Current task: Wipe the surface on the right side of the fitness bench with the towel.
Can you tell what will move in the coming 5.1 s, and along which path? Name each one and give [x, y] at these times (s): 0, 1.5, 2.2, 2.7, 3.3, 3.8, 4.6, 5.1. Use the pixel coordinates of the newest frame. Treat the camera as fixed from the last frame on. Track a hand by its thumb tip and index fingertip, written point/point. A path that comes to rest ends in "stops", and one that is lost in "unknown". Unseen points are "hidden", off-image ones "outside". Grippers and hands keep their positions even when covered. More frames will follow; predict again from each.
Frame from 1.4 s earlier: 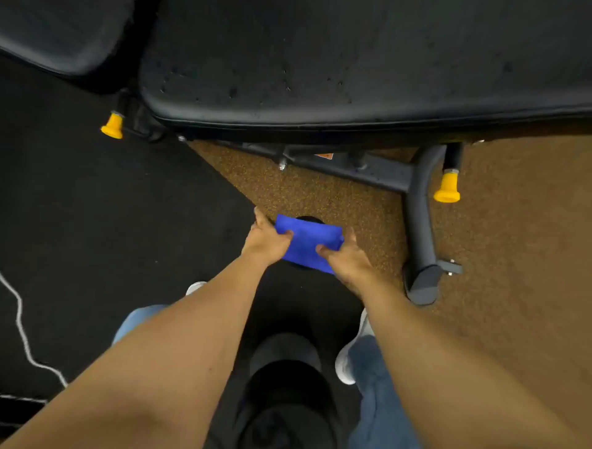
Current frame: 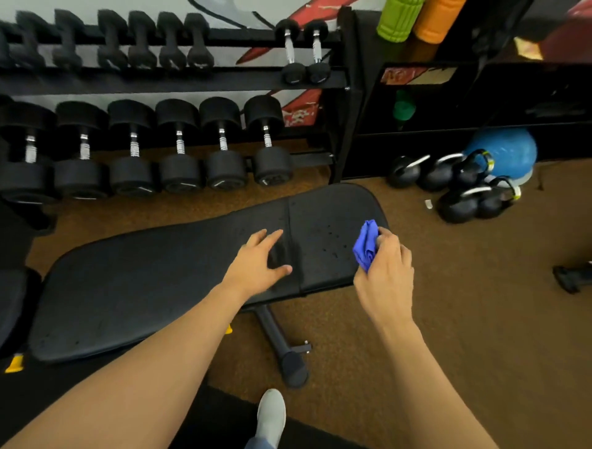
blue towel: [366, 244] [378, 246] [373, 206] [382, 238] [381, 225] [368, 237] [338, 224] [326, 220]
left hand: [292, 267]/[280, 231] [302, 263]/[290, 212] [302, 264]/[289, 218] [303, 262]/[290, 216] [304, 261]/[289, 217] [285, 256]/[281, 204] [285, 260]/[281, 208] [285, 260]/[274, 210]
right hand: [366, 267]/[372, 244] [347, 246]/[353, 220] [350, 203]/[350, 183] [367, 247]/[363, 223] [358, 231]/[354, 211] [337, 232]/[339, 217] [307, 220]/[313, 206] [297, 218]/[299, 202]

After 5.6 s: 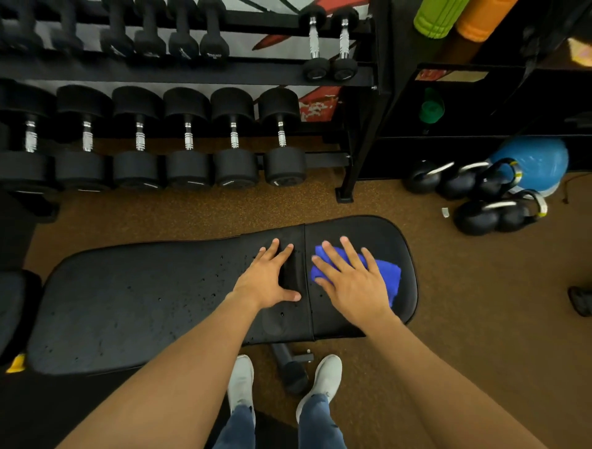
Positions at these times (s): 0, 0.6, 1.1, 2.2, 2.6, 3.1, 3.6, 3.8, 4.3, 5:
blue towel: [358, 275] [401, 292] [390, 279] [337, 304] [341, 292] [331, 243] [344, 292] [356, 242] [384, 272] [398, 290]
left hand: [299, 296]/[289, 241] [301, 296]/[290, 241] [300, 295]/[289, 241] [354, 281]/[342, 252] [358, 280]/[337, 259] [340, 216]/[326, 203] [358, 271]/[345, 246] [370, 219]/[353, 201] [331, 236]/[333, 226] [352, 262]/[344, 228]
right hand: [324, 277]/[322, 256] [369, 283]/[373, 260] [356, 264]/[365, 244] [381, 271]/[386, 243] [386, 273]/[397, 240] [384, 273]/[394, 238] [409, 262]/[405, 245] [415, 262]/[403, 244] [352, 259]/[385, 226] [403, 255]/[420, 259]

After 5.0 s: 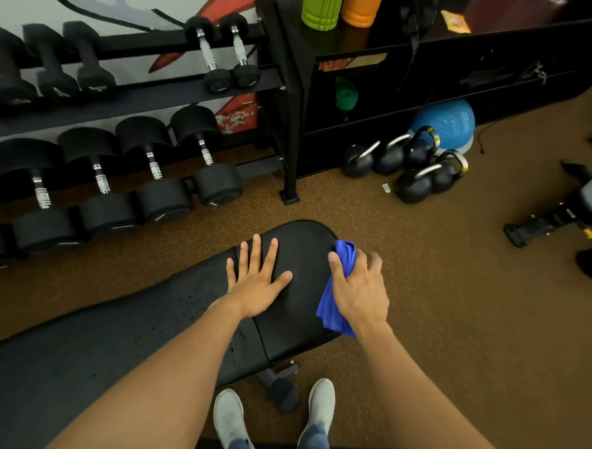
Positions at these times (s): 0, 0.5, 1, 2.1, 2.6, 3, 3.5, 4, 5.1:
blue towel: [340, 289] [345, 283] [326, 243] [353, 309] [334, 250] [356, 326] [329, 254] [361, 313] [307, 283]
left hand: [290, 273]/[275, 241] [290, 273]/[275, 240] [289, 272]/[273, 239] [291, 271]/[274, 238] [290, 272]/[274, 239] [291, 272]/[274, 238] [291, 274]/[276, 241] [303, 300]/[280, 256] [247, 333]/[225, 266]
right hand: [334, 254]/[355, 251] [340, 250]/[348, 231] [301, 223]/[300, 206] [346, 281]/[351, 258] [311, 222]/[311, 207] [353, 294]/[359, 272] [316, 226]/[315, 210] [353, 283]/[355, 258] [273, 298]/[265, 274]

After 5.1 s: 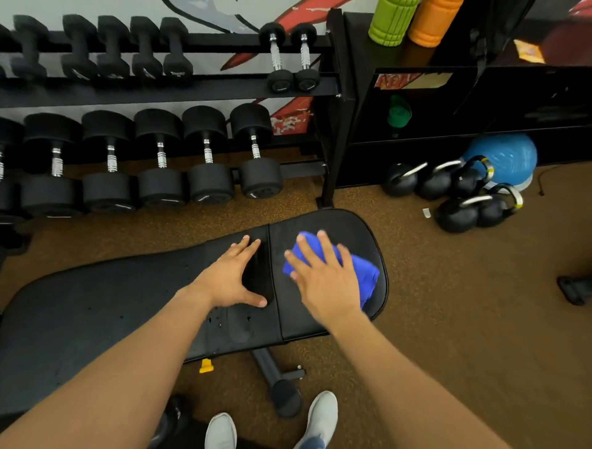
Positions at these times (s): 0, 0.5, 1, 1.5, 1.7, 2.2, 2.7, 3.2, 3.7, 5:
blue towel: [333, 268] [331, 242] [313, 234] [319, 247] [303, 244] [328, 248] [367, 258] [375, 272] [356, 295] [272, 241]
left hand: [267, 304]/[257, 238] [264, 306]/[257, 240] [264, 304]/[256, 239] [263, 303]/[255, 237] [263, 304]/[255, 238] [264, 304]/[255, 237] [266, 305]/[257, 239] [266, 305]/[258, 241] [265, 306]/[256, 240] [221, 317]/[213, 260]
right hand: [298, 276]/[294, 253] [297, 240]/[297, 220] [280, 231]/[285, 211] [287, 245]/[291, 225] [273, 244]/[278, 223] [296, 244]/[305, 222] [335, 245]/[348, 223] [347, 257]/[362, 236] [325, 294]/[330, 268] [242, 242]/[242, 225]

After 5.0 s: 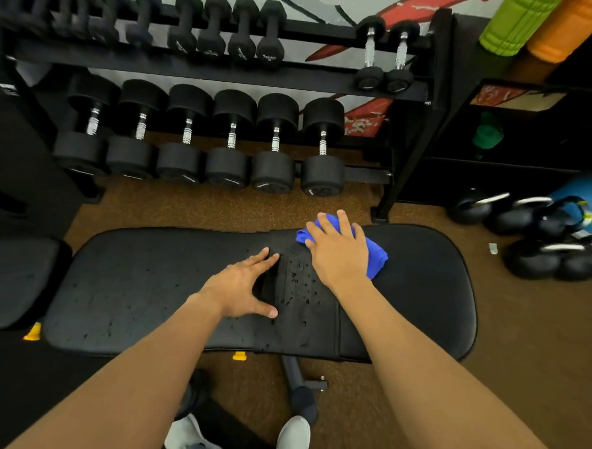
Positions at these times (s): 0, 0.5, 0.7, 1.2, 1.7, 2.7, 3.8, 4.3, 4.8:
blue towel: [343, 247] [334, 258] [348, 296] [340, 283] [349, 310] [322, 270] [301, 266] [277, 265] [269, 308]
left hand: [277, 315]/[277, 252] [268, 310]/[276, 252] [262, 296]/[270, 236] [267, 308]/[278, 243] [266, 310]/[277, 245] [239, 301]/[251, 243] [325, 250]/[305, 227] [298, 251]/[302, 226] [292, 298]/[297, 268]
right hand: [312, 241]/[314, 223] [303, 249]/[309, 230] [317, 291]/[323, 270] [309, 280]/[316, 258] [321, 297]/[332, 275] [294, 257]/[307, 237] [356, 267]/[373, 245] [356, 264]/[372, 243] [361, 259]/[376, 241]

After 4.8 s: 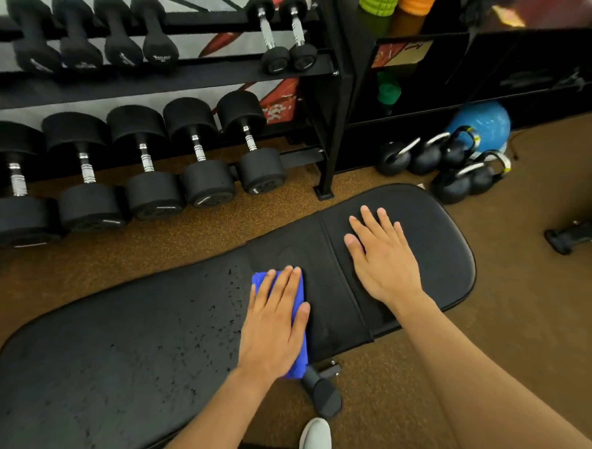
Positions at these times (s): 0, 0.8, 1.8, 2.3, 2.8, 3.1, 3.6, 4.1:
blue towel: [281, 322] [343, 296] [359, 263] [420, 233] [431, 215] [446, 279] [456, 250] [451, 230]
left hand: [301, 302]/[292, 269] [363, 273]/[351, 240] [309, 227]/[308, 212] [319, 241]/[310, 218] stops
right hand: [353, 235]/[357, 213] [409, 226]/[405, 207] [342, 250]/[362, 215] [385, 222]/[400, 191] [400, 201]/[405, 181] [409, 279]/[403, 252] [466, 208]/[455, 219] [442, 189]/[432, 208]

